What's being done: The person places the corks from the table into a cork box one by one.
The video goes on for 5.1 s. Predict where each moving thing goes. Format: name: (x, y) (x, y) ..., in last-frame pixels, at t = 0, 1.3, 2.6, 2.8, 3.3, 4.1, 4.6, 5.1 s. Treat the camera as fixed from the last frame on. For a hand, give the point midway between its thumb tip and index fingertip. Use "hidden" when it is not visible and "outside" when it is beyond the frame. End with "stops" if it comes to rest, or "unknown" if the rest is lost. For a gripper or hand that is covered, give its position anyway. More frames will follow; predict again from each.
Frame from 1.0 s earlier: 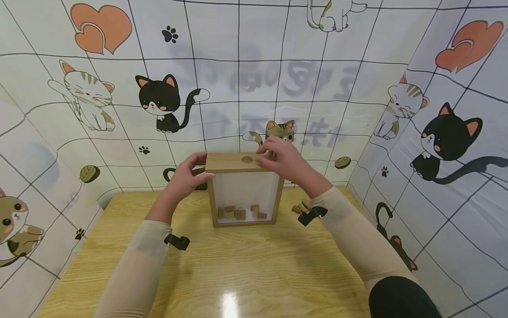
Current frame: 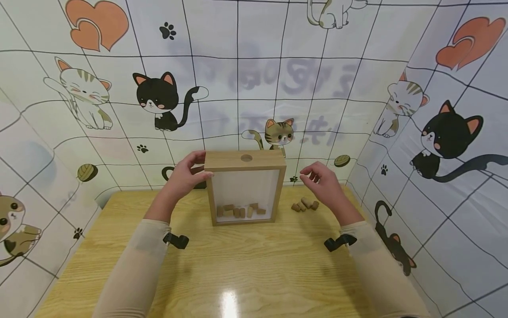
brown cork: (296, 208) (295, 208) (296, 188) (296, 182) (297, 168) (290, 150) (271, 148) (255, 151)
right hand: (304, 176) (296, 209) (298, 186) (298, 181) (300, 167) (292, 148) (273, 148) (260, 151)

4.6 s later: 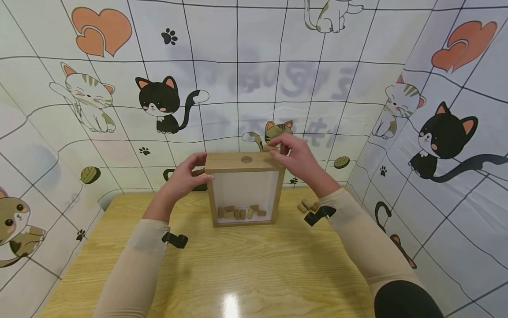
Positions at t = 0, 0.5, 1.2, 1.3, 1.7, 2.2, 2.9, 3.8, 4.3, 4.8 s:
brown cork: (270, 149) (254, 153) (247, 158) (246, 159) hidden hidden hidden hidden hidden hidden
right hand: (273, 149) (259, 153) (253, 158) (252, 158) (256, 156) (286, 157) (308, 179) (302, 202) (302, 208) (299, 210)

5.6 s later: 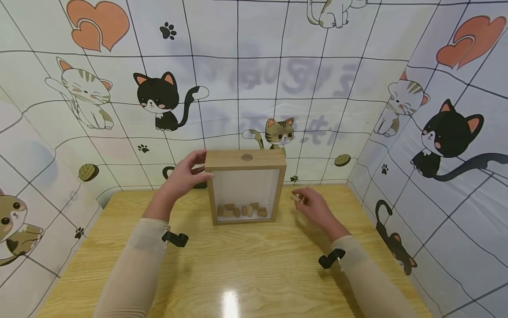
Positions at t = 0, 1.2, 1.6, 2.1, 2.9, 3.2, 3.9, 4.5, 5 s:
pale tan cork: (296, 198) (296, 175) (297, 165) (292, 154) (268, 148) (257, 151) (248, 156) hidden hidden
right hand: (297, 198) (298, 174) (300, 165) (297, 155) (273, 148) (264, 151) (255, 153) (255, 153) (282, 157)

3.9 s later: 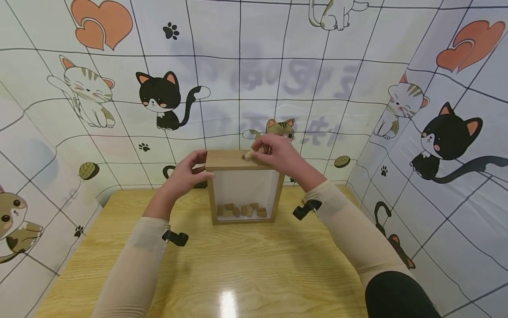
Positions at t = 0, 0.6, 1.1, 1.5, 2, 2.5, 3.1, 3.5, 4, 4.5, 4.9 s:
brown cork: (315, 206) (315, 206) (315, 206) (315, 206) (315, 206) (315, 206) (316, 205) (316, 204) (317, 197) (310, 173) (297, 151)
right hand: (256, 153) (256, 153) (282, 157) (301, 170) (314, 192) (318, 200) (317, 203) (318, 206) (318, 197) (311, 173) (300, 151)

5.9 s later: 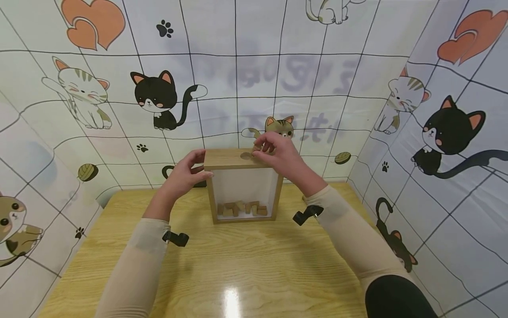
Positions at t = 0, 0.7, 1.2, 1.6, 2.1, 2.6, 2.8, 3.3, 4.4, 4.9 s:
brown cork: (257, 148) (249, 153) (247, 174) hidden hidden hidden hidden hidden hidden hidden
long light tan cork: (307, 200) (307, 200) (307, 200) (307, 200) (307, 200) (307, 200) (307, 200) (308, 198) (314, 181) (312, 168)
right hand: (258, 150) (253, 152) (253, 153) (265, 150) (305, 163) (311, 191) (310, 193) (309, 198) (315, 181) (315, 168)

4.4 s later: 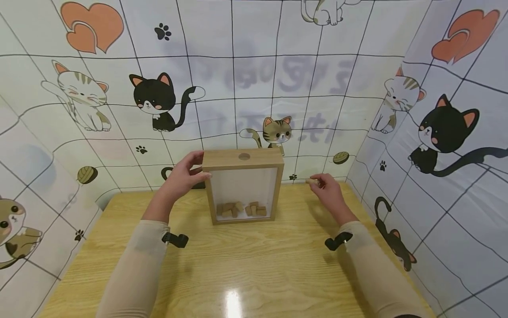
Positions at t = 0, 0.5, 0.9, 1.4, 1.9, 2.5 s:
long light tan cork: (312, 181) (310, 168) (302, 158) (294, 148) (279, 144) (252, 150)
right hand: (313, 181) (313, 168) (308, 158) (301, 148) (286, 144) (256, 147)

